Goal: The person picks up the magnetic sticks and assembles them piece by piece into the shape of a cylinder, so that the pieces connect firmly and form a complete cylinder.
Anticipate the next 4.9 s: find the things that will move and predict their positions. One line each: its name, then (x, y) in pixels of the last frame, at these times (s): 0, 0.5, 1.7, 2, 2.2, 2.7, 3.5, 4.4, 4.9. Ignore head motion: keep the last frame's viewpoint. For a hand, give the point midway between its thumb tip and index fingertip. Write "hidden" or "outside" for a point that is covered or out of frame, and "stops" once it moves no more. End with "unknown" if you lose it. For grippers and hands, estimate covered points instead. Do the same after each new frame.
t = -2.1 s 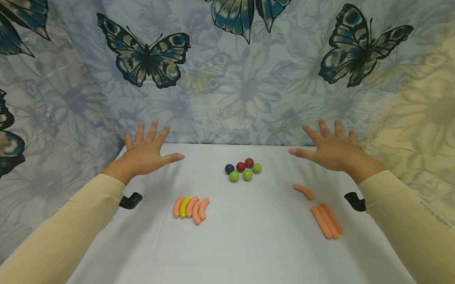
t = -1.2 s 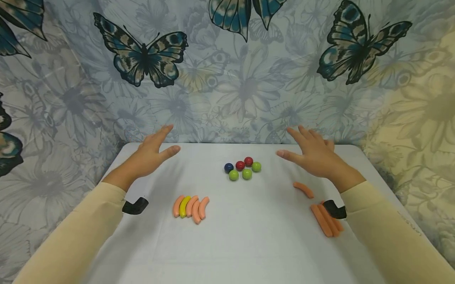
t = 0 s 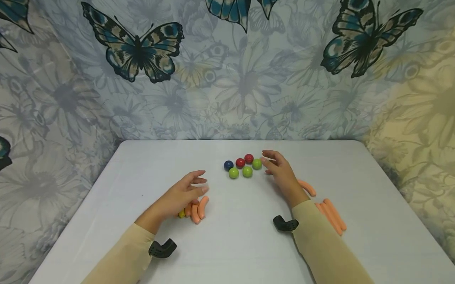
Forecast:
green magnetic ball: (257, 164) (257, 164) (263, 183) (257, 200) (251, 207) (251, 208) (268, 208) (270, 211) (272, 213)
green magnetic ball: (234, 173) (234, 173) (234, 173) (234, 173) (234, 173) (234, 173) (234, 173) (230, 182) (228, 194)
curved pink magnetic stick: (203, 207) (205, 208) (225, 200) (230, 203) (233, 206) (236, 207) (253, 198) (261, 197) (261, 196)
left hand: (212, 179) (219, 197) (232, 203) (237, 206) (240, 209) (238, 205) (230, 183) (239, 182) (236, 195)
right hand: (269, 154) (263, 164) (266, 183) (260, 201) (254, 208) (253, 210) (268, 208) (272, 202) (270, 199)

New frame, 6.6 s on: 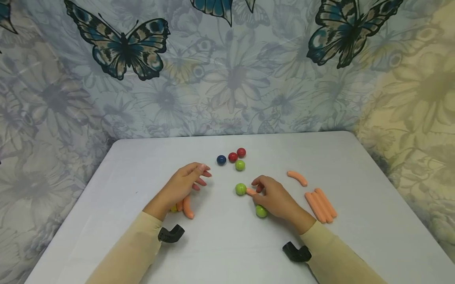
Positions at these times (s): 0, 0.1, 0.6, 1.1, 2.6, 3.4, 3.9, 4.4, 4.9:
green magnetic ball: (261, 211) (261, 210) (262, 208) (262, 209) (261, 210) (256, 214) (255, 215) (255, 214) (252, 220)
green magnetic ball: (241, 189) (243, 187) (246, 185) (247, 184) (244, 186) (240, 189) (243, 189) (252, 186) (261, 192)
curved pink magnetic stick: (253, 193) (254, 191) (256, 190) (257, 190) (254, 191) (251, 195) (253, 194) (259, 196) (264, 213)
curved pink magnetic stick: (187, 207) (187, 207) (187, 207) (187, 207) (214, 196) (227, 193) (229, 190) (236, 186) (247, 187)
left hand: (213, 168) (208, 167) (195, 174) (196, 180) (223, 198) (236, 194) (234, 192) (227, 183) (217, 171)

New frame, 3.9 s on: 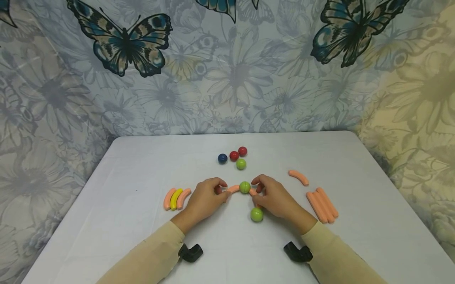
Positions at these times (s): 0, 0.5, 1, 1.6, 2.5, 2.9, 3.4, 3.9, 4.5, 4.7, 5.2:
green magnetic ball: (257, 215) (257, 213) (253, 219) (255, 216) (255, 216) (251, 218) (248, 224) (248, 228) (245, 218) stops
green magnetic ball: (245, 188) (254, 185) (263, 191) hidden hidden hidden hidden (262, 207) (265, 204) stops
green magnetic ball: (241, 164) (241, 164) (241, 164) (241, 164) (240, 181) (228, 188) (233, 192) (238, 192) (244, 185) stops
curved pink magnetic stick: (255, 193) (261, 195) (265, 212) (270, 215) (270, 215) (267, 215) (264, 220) (263, 223) (261, 217) stops
curved pink magnetic stick: (232, 189) (238, 185) (249, 186) (263, 185) (263, 184) (260, 185) (254, 190) (252, 192) (257, 187) stops
left hand: (235, 191) (228, 182) (218, 170) (236, 158) (248, 182) (239, 187) (243, 194) (244, 190) (203, 159) (192, 159) (191, 168)
right hand: (259, 191) (262, 187) (262, 190) (269, 188) (268, 188) (267, 188) (260, 192) (257, 192) (265, 189) stops

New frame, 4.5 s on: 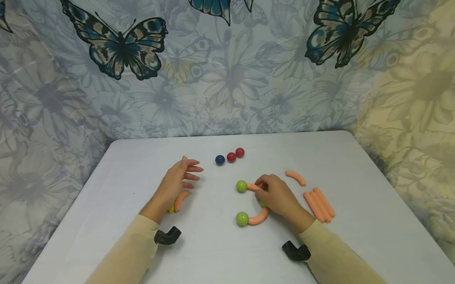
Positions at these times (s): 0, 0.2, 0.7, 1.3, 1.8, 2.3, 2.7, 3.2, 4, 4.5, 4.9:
green magnetic ball: (242, 219) (244, 218) (243, 217) (243, 217) (243, 219) (243, 221) (243, 221) (235, 215) (225, 211) (224, 211) (221, 207)
green magnetic ball: (262, 204) (263, 203) (264, 203) (264, 203) (263, 204) (262, 205) (262, 202) (258, 202) (252, 199) (252, 199) (250, 202)
green magnetic ball: (242, 186) (244, 185) (243, 185) (243, 185) (241, 186) (241, 187) (239, 187) (235, 186) (229, 183) stops
curved pink magnetic stick: (259, 218) (260, 217) (260, 216) (261, 216) (260, 218) (260, 219) (257, 218) (250, 215) (240, 214) (240, 214) (236, 213)
curved pink magnetic stick: (255, 188) (256, 186) (256, 186) (256, 186) (254, 187) (254, 188) (251, 188) (248, 187) (243, 186) stops
curved pink magnetic stick: (180, 200) (180, 200) (180, 200) (196, 204) (212, 202) (231, 201) (228, 200) (228, 199) (220, 197) (219, 197) (219, 192)
left hand: (199, 160) (189, 160) (188, 170) (202, 205) (222, 198) (239, 196) (235, 196) (234, 196) (227, 193) (227, 193) (228, 189)
right hand: (262, 190) (264, 189) (264, 189) (264, 189) (262, 189) (259, 189) (253, 203) (248, 204) (253, 196) (251, 198) (253, 202)

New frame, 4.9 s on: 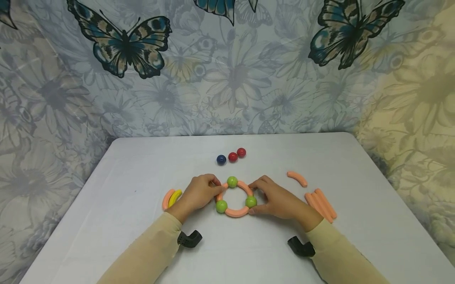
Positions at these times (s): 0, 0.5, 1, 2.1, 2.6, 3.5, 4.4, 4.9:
green magnetic ball: (222, 207) (219, 204) (212, 197) stops
green magnetic ball: (251, 202) (248, 205) (240, 208) stops
curved pink magnetic stick: (237, 213) (234, 214) (224, 211) stops
straight pink magnetic stick: (326, 204) (326, 204) (326, 204) (326, 204) (333, 201) (313, 182) (249, 168) (235, 168)
left hand: (229, 189) (227, 202) (220, 197) stops
right hand: (254, 202) (258, 200) (307, 161) (332, 189) (333, 192) (319, 176) (255, 165) (241, 166)

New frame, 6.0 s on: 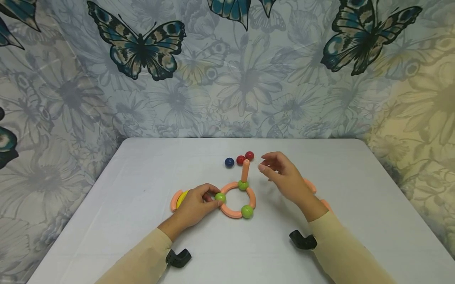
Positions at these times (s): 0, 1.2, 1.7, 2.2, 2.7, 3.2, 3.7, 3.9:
straight pink magnetic stick: (326, 205) (326, 205) (326, 205) (338, 215) (339, 198) (317, 194) (270, 195) (250, 193)
right hand: (268, 163) (341, 186) (334, 197) (338, 198) (346, 189) (328, 187) (283, 190) (260, 189)

